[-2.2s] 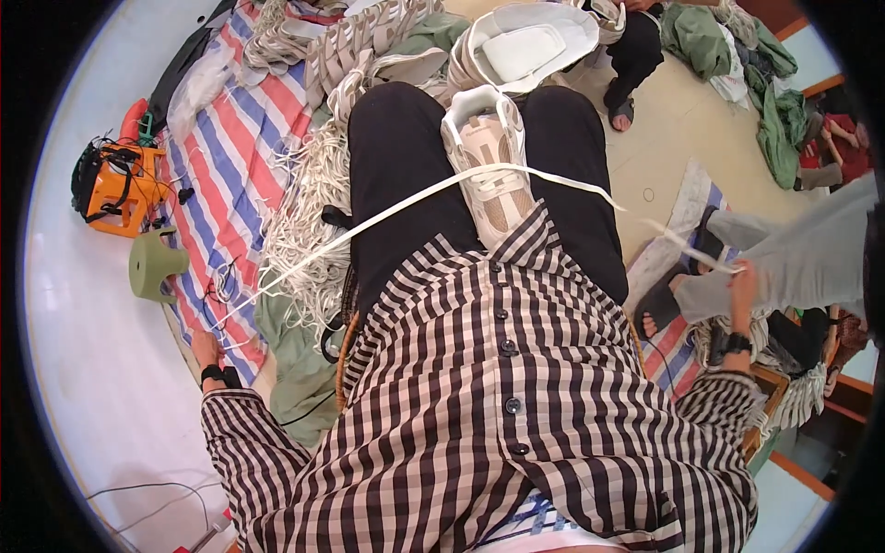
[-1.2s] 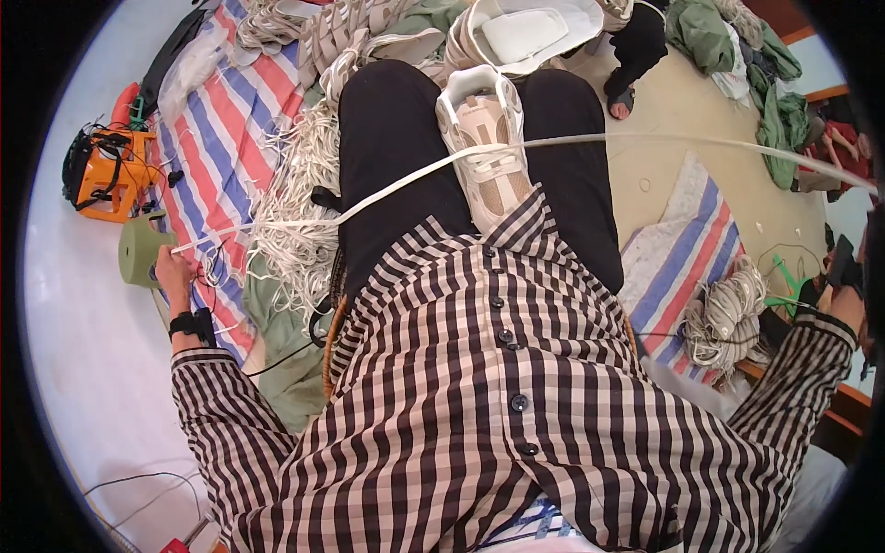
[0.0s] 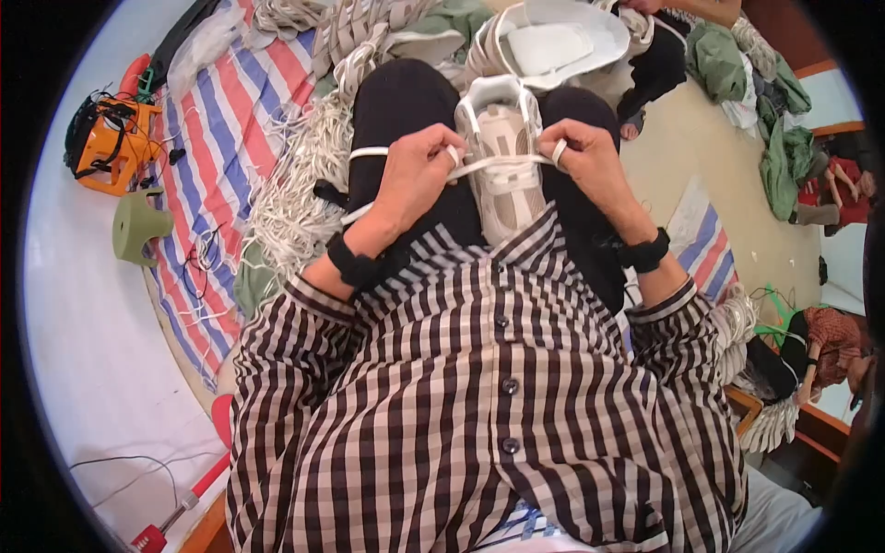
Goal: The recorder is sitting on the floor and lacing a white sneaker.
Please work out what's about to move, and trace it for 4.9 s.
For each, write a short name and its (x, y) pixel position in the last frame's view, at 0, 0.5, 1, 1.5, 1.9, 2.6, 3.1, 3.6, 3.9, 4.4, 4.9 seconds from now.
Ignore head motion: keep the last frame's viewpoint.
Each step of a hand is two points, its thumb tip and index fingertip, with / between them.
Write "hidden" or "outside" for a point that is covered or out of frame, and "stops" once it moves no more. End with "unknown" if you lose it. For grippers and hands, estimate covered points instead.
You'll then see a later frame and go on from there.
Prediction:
left hand: (456, 151)/(464, 151) (461, 162)/(465, 164) (459, 168)/(465, 167) (467, 164)/(476, 153) (474, 165)/(487, 149) (419, 138)/(443, 85) unknown
right hand: (545, 146)/(546, 148) (544, 150)/(546, 148) (544, 151)/(537, 145) (543, 150)/(536, 143) (542, 159)/(531, 141) (724, 222)/(758, 181) unknown

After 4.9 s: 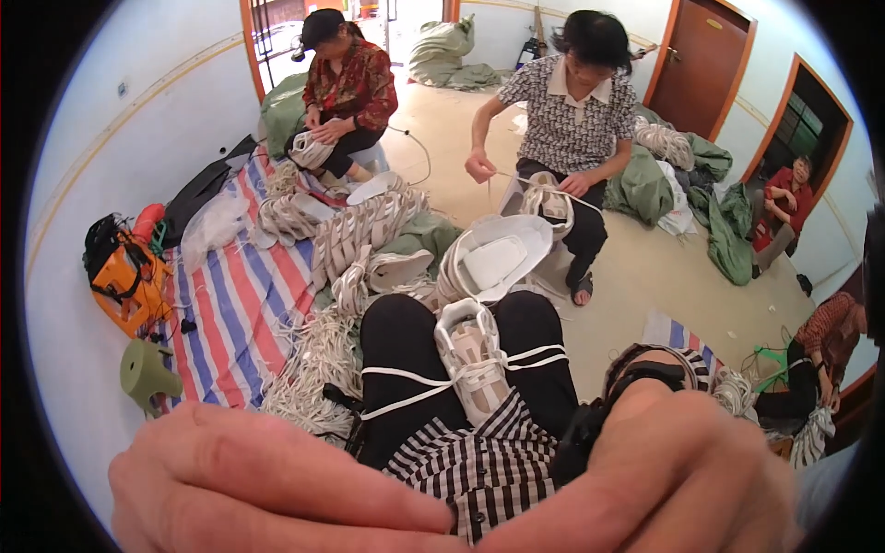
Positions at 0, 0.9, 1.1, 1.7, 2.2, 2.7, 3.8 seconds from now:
right hand: (626, 387)/(670, 358) (494, 524)/(496, 498) (461, 543)/(453, 520) (521, 336)/(516, 328) (503, 370)/(494, 355) (527, 333)/(520, 323) (472, 343)/(473, 343)

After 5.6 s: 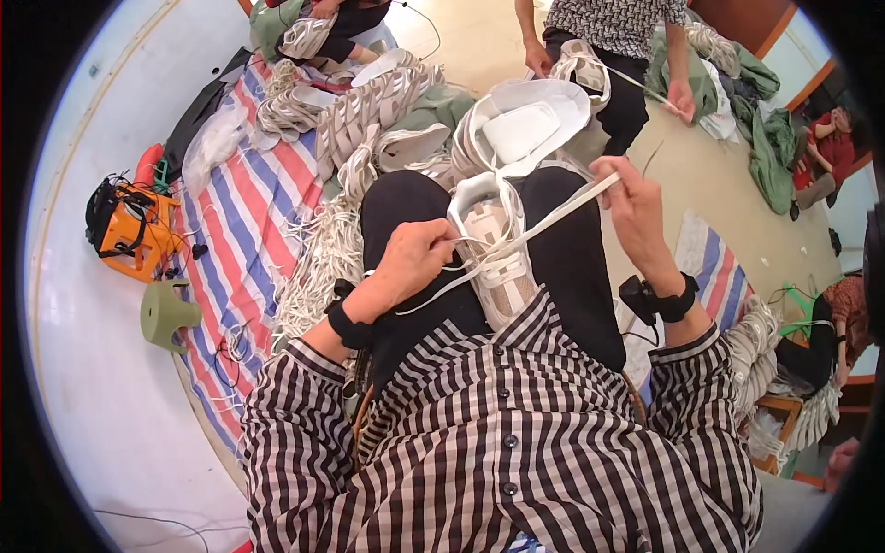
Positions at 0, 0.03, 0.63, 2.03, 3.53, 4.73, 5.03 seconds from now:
left hand: (449, 242)/(450, 240) (445, 242)/(447, 240) (311, 290)/(313, 294) (452, 271)/(447, 272) (439, 253)/(443, 248) (364, 289)/(364, 273) (354, 291)/(351, 277)
right hand: (605, 174)/(595, 170) (606, 169)/(594, 168) (553, 220)/(556, 222) (540, 225)/(546, 224) (548, 254)/(539, 239) (591, 197)/(588, 192) (652, 195)/(650, 195)

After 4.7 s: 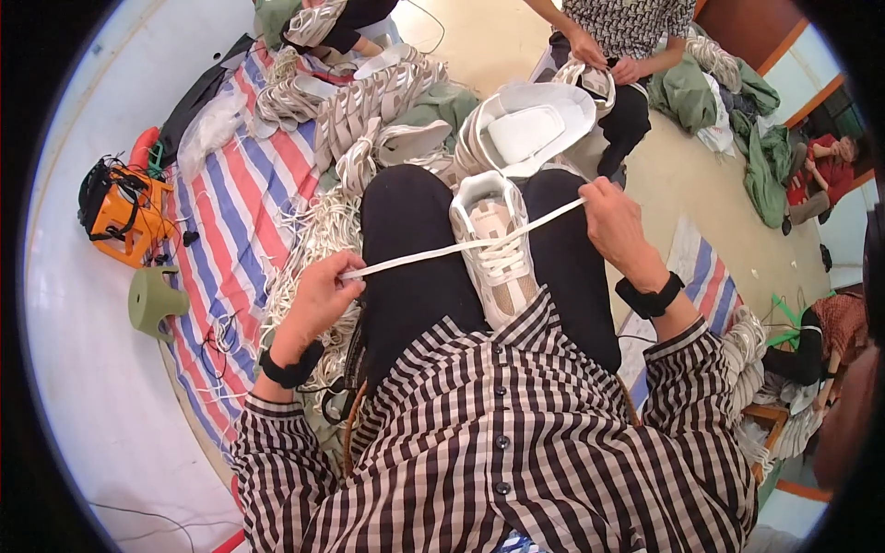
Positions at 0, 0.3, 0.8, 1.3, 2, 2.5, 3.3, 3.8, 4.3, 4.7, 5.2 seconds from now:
left hand: (357, 285)/(358, 269) (347, 287)/(345, 272) (329, 287)/(324, 286) (268, 305)/(265, 308) (254, 339)/(254, 341) (268, 350)/(267, 350) (272, 319)/(275, 318) (448, 236)/(456, 230) (452, 249)/(457, 244) (460, 252)/(465, 247) (464, 245)/(469, 239)
right hand: (591, 201)/(587, 196) (650, 202)/(648, 202) (719, 247)/(715, 242) (743, 279)/(741, 272) (677, 224)/(676, 219) (528, 228)/(534, 229) (520, 227)/(527, 226) (520, 231)/(522, 227) unknown

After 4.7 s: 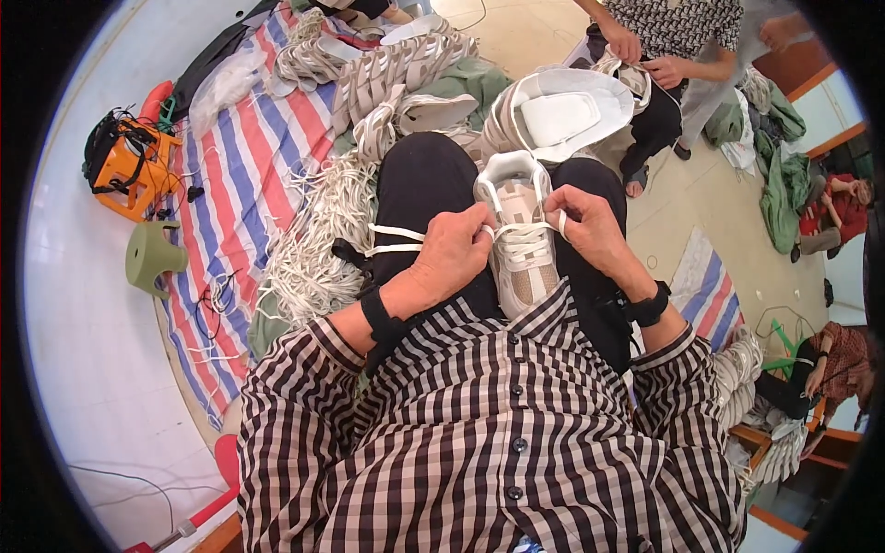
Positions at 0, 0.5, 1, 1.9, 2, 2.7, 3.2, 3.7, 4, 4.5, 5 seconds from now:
white flat shoelace: (521, 234) (523, 233) (521, 241) (448, 235) (451, 240) (523, 227) (524, 231) (527, 225) (523, 226) (518, 229) (517, 240)
left hand: (484, 230)/(490, 225) (490, 223)/(495, 218) (496, 212)/(494, 201) (536, 264)/(540, 253) (545, 326)/(564, 316) (462, 139)/(464, 119) (484, 222)/(478, 215) (468, 207)/(465, 205) (379, 243)/(377, 246) (292, 249)/(295, 244) (485, 242)/(485, 225)
right hand: (552, 215)/(552, 212) (555, 214)/(552, 208) (535, 212)/(537, 207) (518, 198)/(525, 199) (493, 203)/(507, 200) (590, 177)/(587, 185) (576, 246)/(570, 235) (617, 189)/(609, 186) (584, 209)/(581, 211) (563, 210)/(569, 215) (534, 210)/(517, 199)

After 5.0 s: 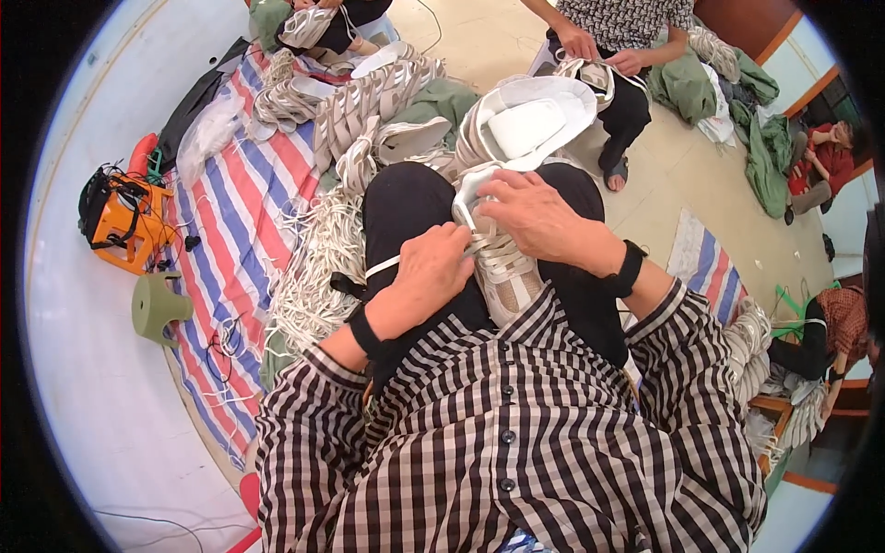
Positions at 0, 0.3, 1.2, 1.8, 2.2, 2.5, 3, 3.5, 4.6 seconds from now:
white flat shoelace: (498, 253) (497, 253) (502, 234) (506, 232) (486, 224) (482, 212) (559, 212) (568, 215) (530, 236)
left hand: (469, 259)/(466, 243) (463, 250)/(458, 246) (465, 266)/(473, 250) (449, 252)/(463, 230) (436, 211)/(451, 208) (393, 166)/(407, 158) (481, 203)/(488, 195) (481, 216)/(483, 202) (481, 218)/(494, 210)
right hand: (511, 222)/(493, 213) (509, 224)/(493, 218) (638, 170)/(634, 164) (637, 190)/(630, 177) (483, 228)/(468, 206) (562, 107)/(515, 101) unknown

